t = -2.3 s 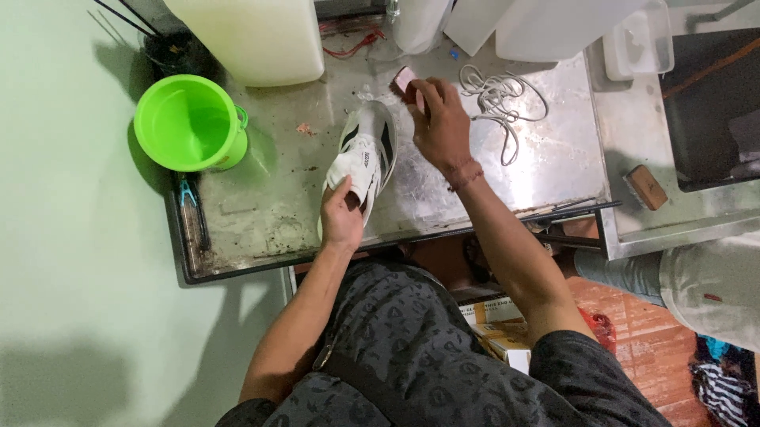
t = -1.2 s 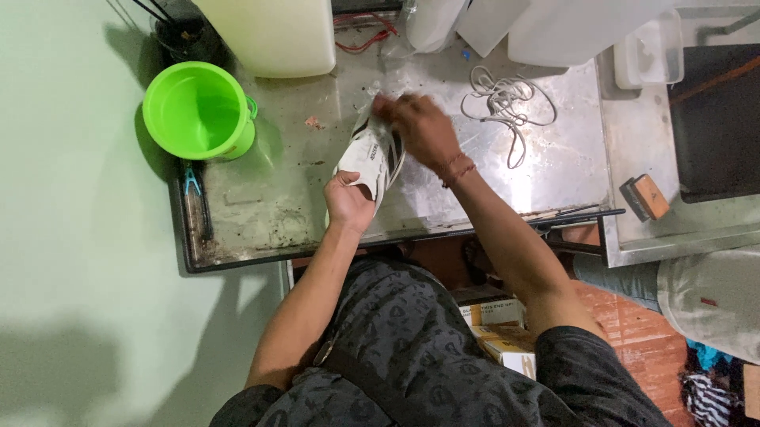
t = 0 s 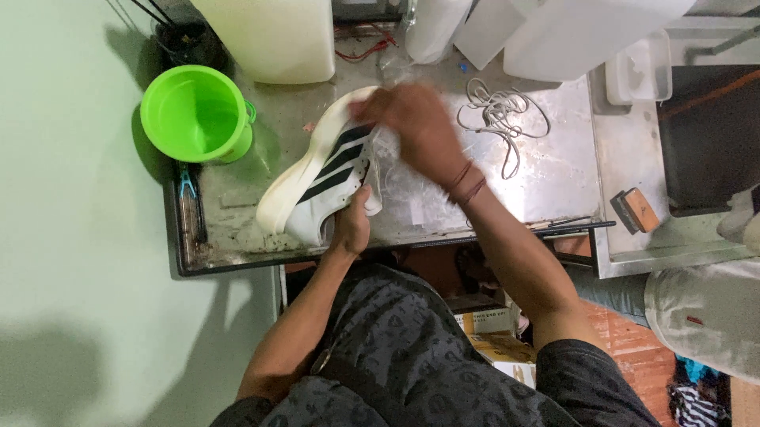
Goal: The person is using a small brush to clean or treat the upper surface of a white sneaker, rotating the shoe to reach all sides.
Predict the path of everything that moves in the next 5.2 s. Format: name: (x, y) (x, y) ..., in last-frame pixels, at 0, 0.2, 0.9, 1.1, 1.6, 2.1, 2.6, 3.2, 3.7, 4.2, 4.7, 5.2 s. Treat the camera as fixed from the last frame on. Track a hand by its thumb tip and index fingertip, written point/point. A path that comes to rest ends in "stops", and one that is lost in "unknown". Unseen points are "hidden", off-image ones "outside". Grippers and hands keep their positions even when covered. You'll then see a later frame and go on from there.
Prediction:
white sneaker with black stripes: (325, 170) (320, 172) (302, 175) (299, 171) (309, 135) (324, 122) (304, 110) (337, 133) (353, 137) stops
red-brown shoe brush with dark bristles: (373, 111) (401, 86) (363, 118) (414, 80) (357, 115) (393, 72) (397, 113) (419, 133) (393, 132) (392, 140) (369, 182) (356, 218)
left hand: (364, 184)/(375, 167) (365, 195)/(367, 172) (360, 195)/(352, 164) (343, 194)/(331, 162) (305, 177)/(318, 151) (285, 168)/(301, 147) (249, 157)/(275, 121) (278, 147)/(308, 126) (365, 165)/(359, 139) (347, 151)/(352, 138) (335, 151)/(340, 137) (310, 146)/(342, 133)
right hand: (397, 113)/(352, 106) (408, 94)/(373, 96) (375, 120)/(359, 120) (416, 104)/(410, 78) (377, 121)/(378, 98) (394, 100)/(399, 73) (397, 128)/(398, 103) (413, 148)/(414, 129) (389, 146)/(394, 119) (398, 160)/(394, 143) (376, 188)/(366, 180) (364, 207)/(354, 202)

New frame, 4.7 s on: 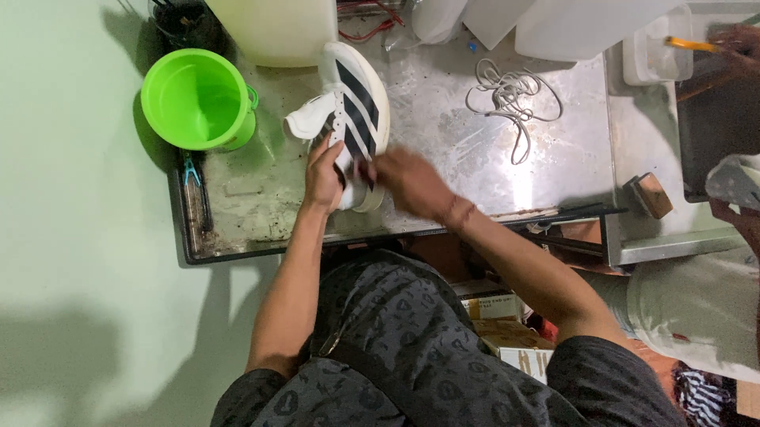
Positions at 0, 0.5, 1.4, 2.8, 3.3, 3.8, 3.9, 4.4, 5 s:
white sneaker with black stripes: (353, 123) (353, 123) (343, 132) (351, 112) (296, 119) (298, 121) (317, 98) (362, 111) (318, 145)
red-brown shoe brush with dark bristles: (374, 172) (361, 209) (401, 158) (432, 113) (375, 112) (359, 109) (293, 131) (454, 97) (384, 132)
left hand: (339, 141)/(344, 126) (314, 136)/(346, 122) (361, 147)/(375, 174) (310, 119)/(326, 106) (248, 119)/(266, 109) (243, 138)/(282, 117) (271, 136)/(298, 119) (299, 126)/(340, 109) (306, 128)/(295, 128)
right hand: (381, 178)/(371, 170) (370, 198)/(359, 193) (410, 172)/(407, 147) (435, 123)/(426, 105) (379, 126)/(370, 96) (367, 126)/(350, 106) (323, 145)/(303, 130) (461, 122)/(452, 95) (389, 146)/(381, 127)

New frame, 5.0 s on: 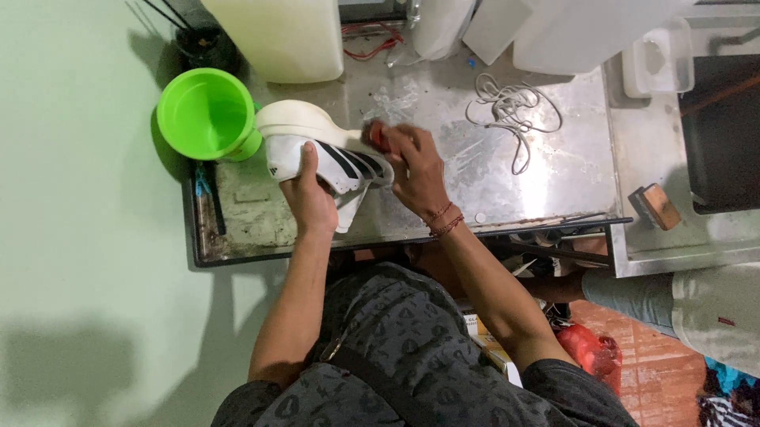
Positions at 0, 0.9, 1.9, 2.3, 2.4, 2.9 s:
white sneaker with black stripes: (318, 149) (311, 176) (355, 106) (351, 125) (354, 136) (364, 159)
red-brown shoe brush with dark bristles: (381, 138) (378, 150) (462, 153) (455, 168) (443, 169) (418, 170)
left hand: (306, 133)/(297, 134) (329, 173)/(320, 169) (279, 151)/(317, 142) (294, 165)/(325, 150) (300, 170)/(327, 149) (389, 181)/(375, 169)
right hand: (386, 150)/(378, 132) (388, 159)/(377, 145) (479, 142)/(468, 136) (426, 161)/(443, 154) (404, 169)/(430, 150) (394, 176)/(407, 163)

